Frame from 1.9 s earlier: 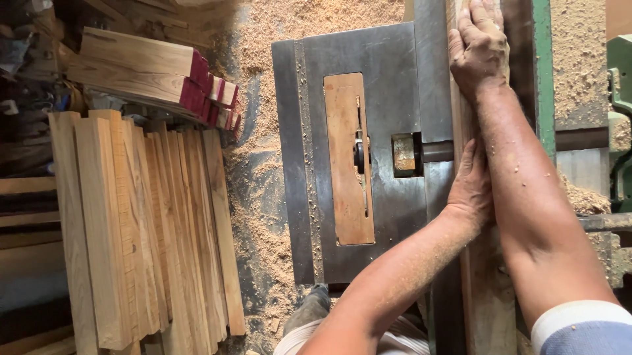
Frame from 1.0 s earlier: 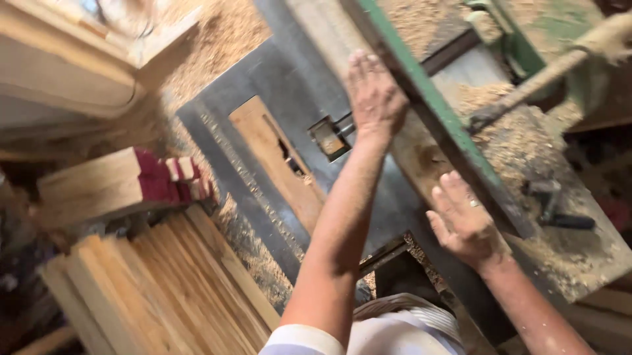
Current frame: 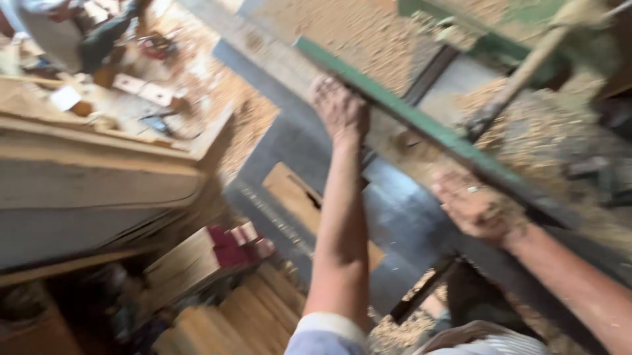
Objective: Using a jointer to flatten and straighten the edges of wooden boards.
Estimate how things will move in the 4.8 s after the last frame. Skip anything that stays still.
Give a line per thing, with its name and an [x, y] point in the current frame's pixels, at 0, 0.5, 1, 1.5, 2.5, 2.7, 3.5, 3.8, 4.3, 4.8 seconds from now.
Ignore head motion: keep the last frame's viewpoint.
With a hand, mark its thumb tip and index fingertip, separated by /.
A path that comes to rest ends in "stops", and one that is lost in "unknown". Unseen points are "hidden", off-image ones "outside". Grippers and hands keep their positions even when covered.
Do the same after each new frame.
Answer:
long pale wooden board with knots: [301, 77] [300, 73] [300, 70] [293, 72] [257, 57] [254, 53] [247, 48] [244, 60] [266, 132] [343, 354]
left hand: [350, 94]/[332, 78] [343, 88]/[318, 73] [336, 83]/[313, 69] [323, 80]/[303, 68] [294, 72]/[274, 58] [291, 64]/[273, 54] [275, 54]/[259, 47] [287, 66]/[267, 65] [320, 174]/[296, 167] [306, 295]/[327, 279]
right hand: [448, 208]/[439, 188] [444, 204]/[432, 183] [436, 196]/[424, 177] [418, 186]/[408, 171] [391, 172]/[382, 155] [391, 169]/[382, 151] [373, 156]/[363, 140] [348, 146]/[336, 133] [329, 278]/[315, 248] outside

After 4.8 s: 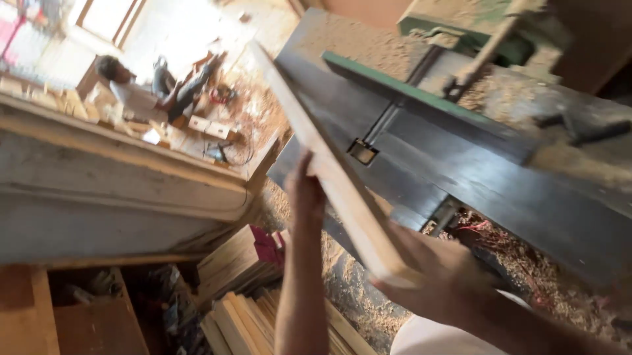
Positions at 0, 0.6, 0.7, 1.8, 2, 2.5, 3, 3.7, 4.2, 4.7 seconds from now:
long pale wooden board with knots: [318, 153] [311, 145] [310, 146] [312, 140] [343, 133] [327, 114] [326, 103] [323, 97] [293, 97] [327, 122]
left hand: [306, 156]/[320, 157] [270, 125]/[297, 131] [269, 124]/[296, 132] [283, 120]/[305, 119] [329, 118]/[327, 123] [363, 111]/[341, 115] [347, 94]/[319, 95] [339, 87]/[313, 88] [324, 100]/[312, 108] [337, 139]/[339, 145]
right hand: [378, 286]/[396, 221] [334, 246]/[360, 192] [334, 245]/[359, 189] [339, 236]/[364, 188] [377, 241]/[409, 176] [400, 194]/[408, 167] [386, 160]/[385, 137] [374, 141]/[378, 135] [349, 158]/[352, 158] [387, 248]/[399, 202]

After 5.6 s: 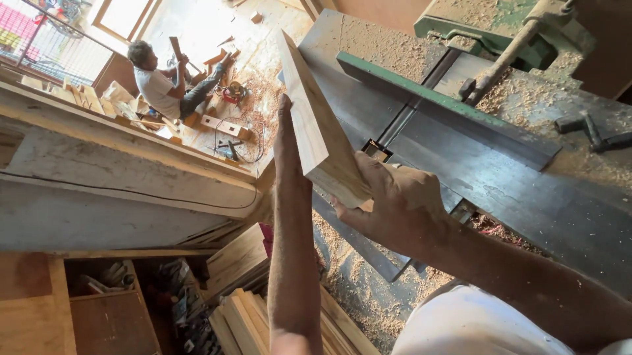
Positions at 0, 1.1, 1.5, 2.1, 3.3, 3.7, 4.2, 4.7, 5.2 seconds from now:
long pale wooden board with knots: [314, 118] [313, 117] [341, 109] [342, 104] [322, 93] [301, 90] [323, 112] [324, 119] [319, 120]
left hand: [282, 101]/[304, 100] [284, 102]/[304, 104] [365, 111]/[351, 119] [367, 101]/[340, 101] [341, 85]/[317, 86] [330, 96]/[323, 106] [298, 99]/[321, 98] [292, 103]/[312, 99] [287, 109]/[312, 98]
right hand: [337, 204]/[359, 152] [335, 204]/[355, 154] [396, 206]/[407, 159] [392, 169]/[402, 149] [366, 136]/[367, 127] [341, 159]/[347, 147] [350, 202]/[373, 152] [345, 206]/[370, 159] [340, 209]/[361, 158]

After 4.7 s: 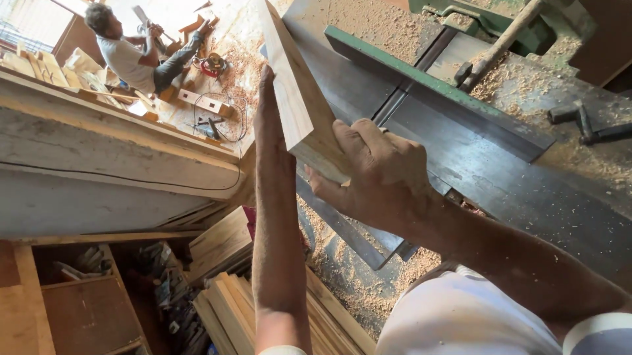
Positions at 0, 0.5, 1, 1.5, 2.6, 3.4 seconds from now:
long pale wooden board with knots: [296, 89] [290, 89] [286, 128] [254, 152] [295, 237] [348, 308]
left hand: [266, 73]/[287, 71] [259, 78]/[286, 69] [314, 170]/[319, 165] [227, 143]/[264, 135] [350, 333]/[342, 322] outside
right hand: [314, 173]/[337, 125] [309, 176]/[329, 125] [339, 231]/[330, 202] [295, 198]/[274, 177] [356, 306]/[352, 296] [373, 318]/[376, 314]

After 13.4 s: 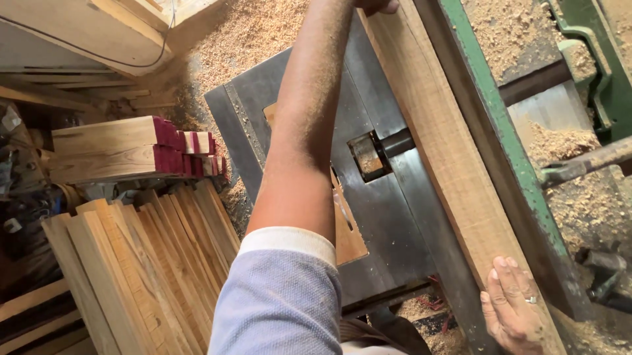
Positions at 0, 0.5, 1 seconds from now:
wide brown wooden board: [434, 123] [425, 96] [408, 85]
right hand: [487, 293]/[492, 270] [465, 248]/[470, 223] [430, 184]/[434, 158]

